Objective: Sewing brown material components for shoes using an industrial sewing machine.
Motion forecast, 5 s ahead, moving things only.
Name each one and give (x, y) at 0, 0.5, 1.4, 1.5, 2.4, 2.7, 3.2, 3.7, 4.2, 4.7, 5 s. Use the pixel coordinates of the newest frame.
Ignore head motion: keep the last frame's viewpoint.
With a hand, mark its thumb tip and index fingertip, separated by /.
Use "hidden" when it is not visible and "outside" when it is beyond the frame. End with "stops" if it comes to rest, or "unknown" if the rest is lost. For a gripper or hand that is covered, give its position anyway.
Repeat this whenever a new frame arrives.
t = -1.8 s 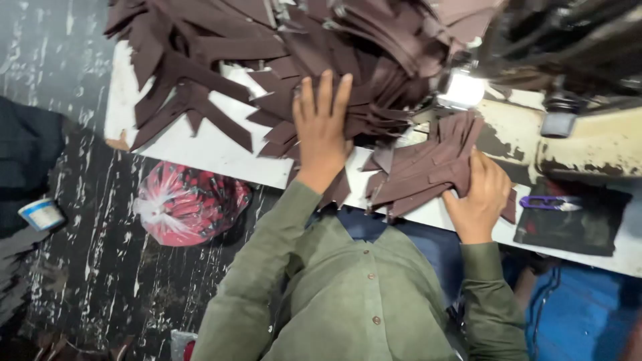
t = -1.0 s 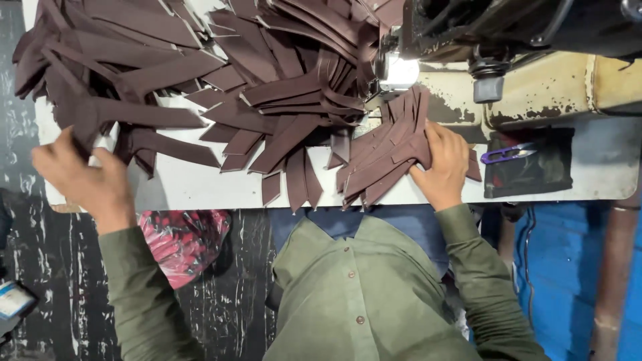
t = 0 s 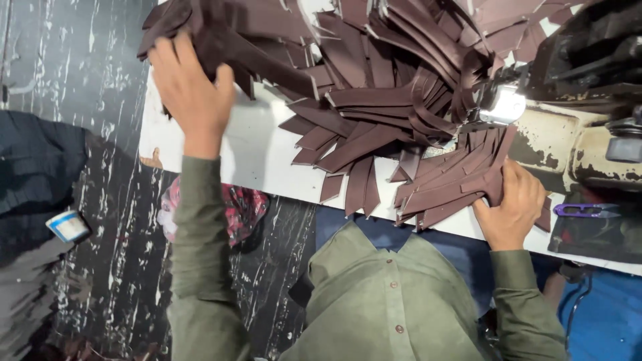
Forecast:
loose pile of brown straps: (221, 35) (228, 28) (203, 49) stops
brown Y-shaped sandal strap: (488, 183) (488, 183) (509, 179) (529, 186) (471, 172) (479, 150) (490, 115) (490, 99) (495, 79) (489, 63) (459, 69)
left hand: (220, 77)/(184, 35) (235, 40)/outside (420, 162)/(412, 147) (419, 146)/(406, 134) (476, 113)/(479, 78) (466, 136)/(471, 108) (465, 110)/(466, 90) (463, 110)/(468, 85) (479, 97)/(479, 77) (477, 69)/(492, 44) (481, 93)/(484, 80)
right hand: (480, 195)/(505, 161) (480, 197)/(507, 160) (502, 195)/(520, 168) (519, 203)/(540, 176) (451, 190)/(477, 158) (467, 175)/(496, 136) (486, 140)/(518, 108) (476, 145)/(509, 112) (473, 147)/(493, 112) (493, 141)/(504, 124) (504, 130)/(513, 135)

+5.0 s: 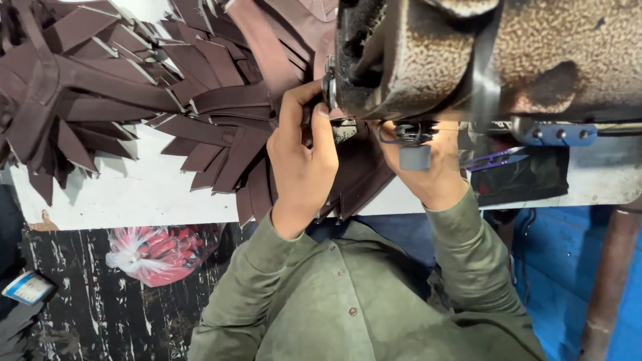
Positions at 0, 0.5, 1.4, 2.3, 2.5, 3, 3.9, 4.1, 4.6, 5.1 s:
brown Y-shaped sandal strap: (296, 80) (303, 74) (336, 129) (323, 72) (320, 52) (309, 48) hidden hidden hidden hidden
brown Y-shaped sandal strap: hidden hidden hidden hidden hidden (399, 166) (339, 161) (339, 144) (335, 121) (321, 108)
left hand: (321, 104)/(322, 88) (321, 97)/(324, 76) (327, 142)/(312, 102) (333, 145)/(328, 140) (329, 134)/(325, 133) (345, 161)/(345, 156) (325, 138)/(320, 100) (321, 135)/(322, 105) (315, 120)/(314, 95) (312, 128)/(313, 101)
right hand: (375, 126)/(383, 129) (382, 130)/(388, 122) (359, 162)/(359, 150) (344, 136)/(347, 141) (349, 141)/(348, 141) (407, 180)/(419, 155) (344, 183)/(357, 141) (347, 170)/(361, 128) (366, 143)/(372, 132) (363, 145)/(378, 122)

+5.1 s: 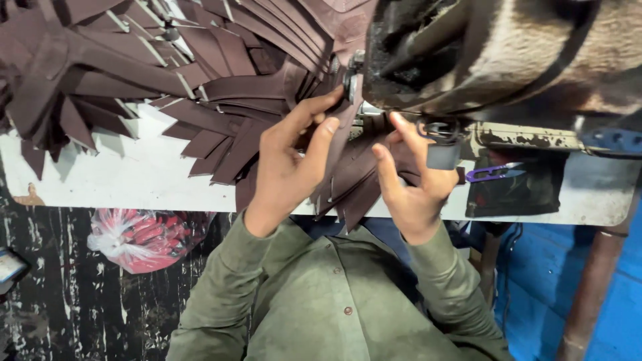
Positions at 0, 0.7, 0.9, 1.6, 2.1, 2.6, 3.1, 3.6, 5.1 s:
brown Y-shaped sandal strap: (349, 102) (357, 103) (352, 101) (349, 105) (325, 73) (343, 64) (358, 129) (356, 123) (332, 51)
left hand: (331, 123)/(334, 95) (339, 95)/(345, 74) (334, 95)/(339, 75) (343, 63)/(361, 45) (339, 95)/(343, 83) (319, 83)/(328, 51) (343, 123)/(336, 72) (341, 123)/(347, 77) (375, 190)/(382, 158)
right hand: (381, 145)/(402, 121) (356, 152)/(379, 113) (354, 152)/(393, 101) (355, 148)/(367, 111) (392, 126)/(398, 131) (396, 129)/(395, 137) (383, 143)/(389, 132) (363, 152)/(365, 146) (383, 204)/(386, 192)

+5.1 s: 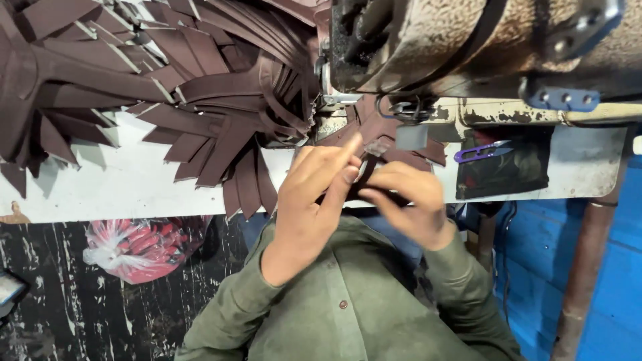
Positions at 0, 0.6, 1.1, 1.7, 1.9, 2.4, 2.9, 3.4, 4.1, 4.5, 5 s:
brown Y-shaped sandal strap: (366, 175) (336, 153) (336, 113) (327, 94) (324, 83) (325, 78) (320, 87) (291, 55) (293, 48) (323, 53) (334, 117)
left hand: (354, 170)/(358, 137) (324, 100)/(319, 67) (315, 111)/(312, 82) (309, 113)/(312, 81) (312, 107)/(313, 78) (307, 78)/(310, 54) (308, 70)/(316, 54) (311, 79)/(311, 69) (309, 71)/(309, 59) (308, 64)/(319, 24) (318, 96)/(313, 74)
right hand: (367, 187)/(369, 174) (334, 176)/(345, 140) (344, 136)/(356, 93) (330, 147)/(340, 108) (324, 152)/(338, 99) (336, 125)/(339, 89) (332, 123)/(342, 86) (357, 120)/(363, 95) (367, 117)/(390, 84) (366, 111)/(383, 105) (343, 146)/(349, 142)

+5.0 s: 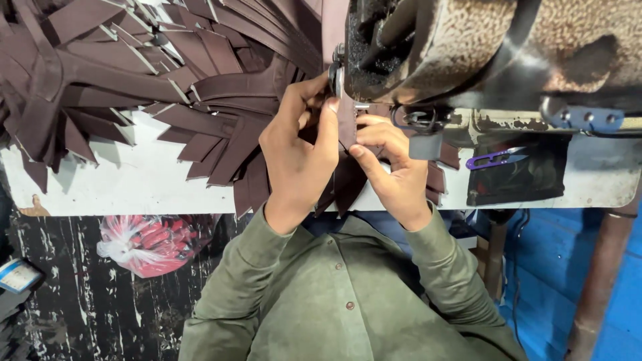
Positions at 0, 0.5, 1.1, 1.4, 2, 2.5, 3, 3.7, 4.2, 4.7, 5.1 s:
brown Y-shaped sandal strap: (345, 122) (340, 102) (333, 41) (310, 6) hidden hidden hidden hidden hidden hidden hidden
brown Y-shaped sandal strap: hidden hidden hidden (388, 144) (348, 150) (351, 151) (350, 202) (345, 167) (348, 128) (339, 112) (342, 99)
left hand: (330, 101)/(325, 79) (323, 95)/(330, 59) (344, 148)/(333, 107) (306, 90)/(315, 77) unknown
right hand: (353, 150)/(359, 146) (348, 135)/(352, 130) (349, 125)/(346, 115) (364, 134)/(363, 116) (355, 163)/(363, 126) (359, 164)/(365, 136) (342, 211)/(352, 183) (342, 188)/(359, 149) (357, 157)/(373, 114) (357, 136)/(372, 106) (334, 163)/(353, 115)

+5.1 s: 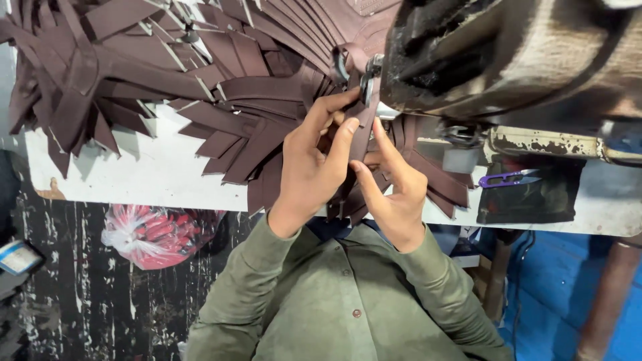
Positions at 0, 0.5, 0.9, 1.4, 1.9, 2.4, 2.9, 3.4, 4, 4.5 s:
brown Y-shaped sandal strap: (369, 102) (376, 92) (371, 94) (348, 55) (339, 75) (339, 71) (345, 69) (381, 126) (371, 125) (368, 62)
left hand: (351, 123)/(354, 97) (357, 87)/(360, 77) (354, 84)/(360, 73) (350, 84)/(354, 68) (355, 99)/(355, 84) (358, 96)/(358, 76) (359, 100)/(363, 73) (372, 107)/(371, 78) (363, 128)/(356, 86) (365, 99)/(369, 66)
right hand: (354, 166)/(377, 119) (376, 139)/(385, 104) (370, 139)/(380, 104) (417, 128)/(429, 110) (406, 130)/(410, 128) (401, 140)/(435, 113) (409, 135)/(427, 118) (379, 154)/(382, 142) (379, 156)/(385, 150) (369, 138)/(370, 138)

